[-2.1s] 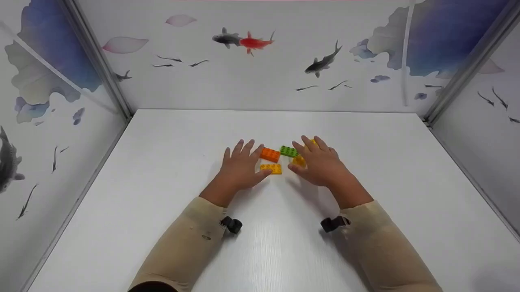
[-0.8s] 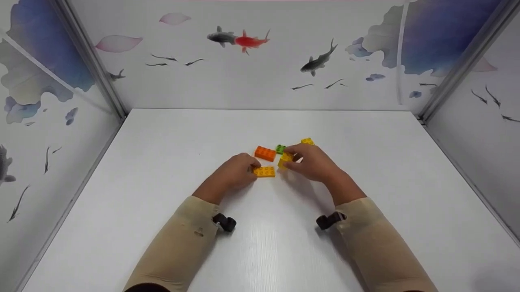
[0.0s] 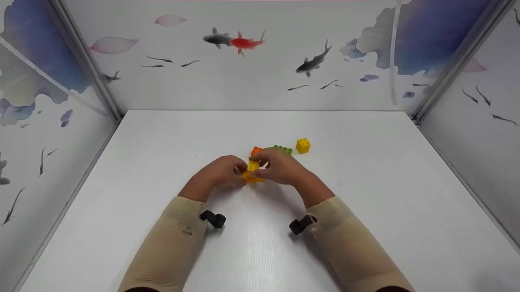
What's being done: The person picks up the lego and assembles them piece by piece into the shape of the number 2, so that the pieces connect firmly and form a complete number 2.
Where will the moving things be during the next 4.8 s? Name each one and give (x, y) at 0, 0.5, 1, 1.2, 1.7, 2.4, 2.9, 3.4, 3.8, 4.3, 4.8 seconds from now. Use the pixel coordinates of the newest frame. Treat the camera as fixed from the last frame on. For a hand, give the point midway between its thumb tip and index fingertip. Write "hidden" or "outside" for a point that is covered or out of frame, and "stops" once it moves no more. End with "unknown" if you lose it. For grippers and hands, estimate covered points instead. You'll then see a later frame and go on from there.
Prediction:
long orange lego brick: (258, 151) (258, 151) (258, 151) (258, 151) (258, 151) (258, 151) (260, 154) (261, 155) (266, 152) (260, 156) (254, 161)
right hand: (256, 168) (253, 172) (250, 172) (250, 171) (251, 170) (270, 155) (271, 157) (272, 157) (276, 154) (271, 158) (266, 163)

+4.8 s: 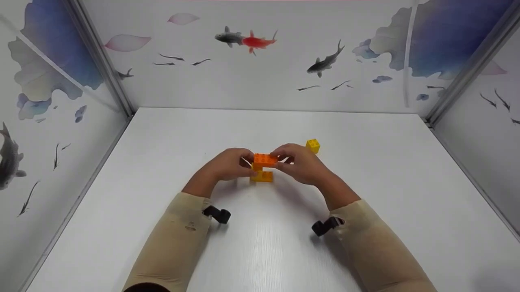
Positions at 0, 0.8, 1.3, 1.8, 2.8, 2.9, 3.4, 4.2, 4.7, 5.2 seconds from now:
square yellow lego brick: (313, 146) (313, 146) (313, 146) (313, 146) (313, 146) (313, 146) (313, 146) (312, 147) (313, 147) (302, 141)
right hand: (275, 163) (272, 166) (272, 167) (272, 168) (299, 146) (303, 144) (317, 143) (317, 144) (317, 145) (307, 139)

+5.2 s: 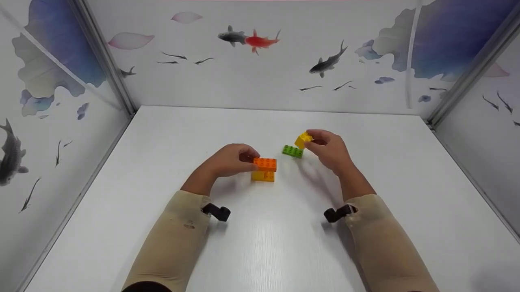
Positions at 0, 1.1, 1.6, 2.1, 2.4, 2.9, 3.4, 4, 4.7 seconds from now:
square yellow lego brick: (304, 141) (274, 157) stops
right hand: (309, 139) (280, 155) (279, 156) (277, 156) (277, 156) (278, 153) (293, 142) (299, 153) (301, 152)

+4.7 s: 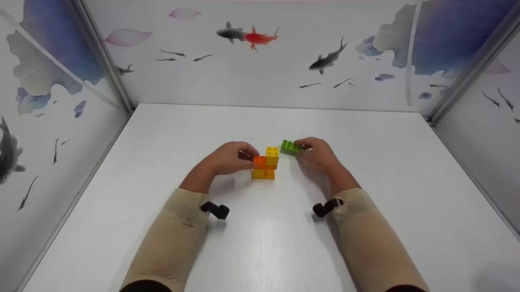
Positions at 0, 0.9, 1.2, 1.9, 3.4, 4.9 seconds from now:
flat green lego brick: (291, 148) (277, 141) (270, 145) (266, 150) (267, 149) (272, 139)
right hand: (300, 149) (287, 144) (280, 149) (277, 153) (281, 149) (285, 154)

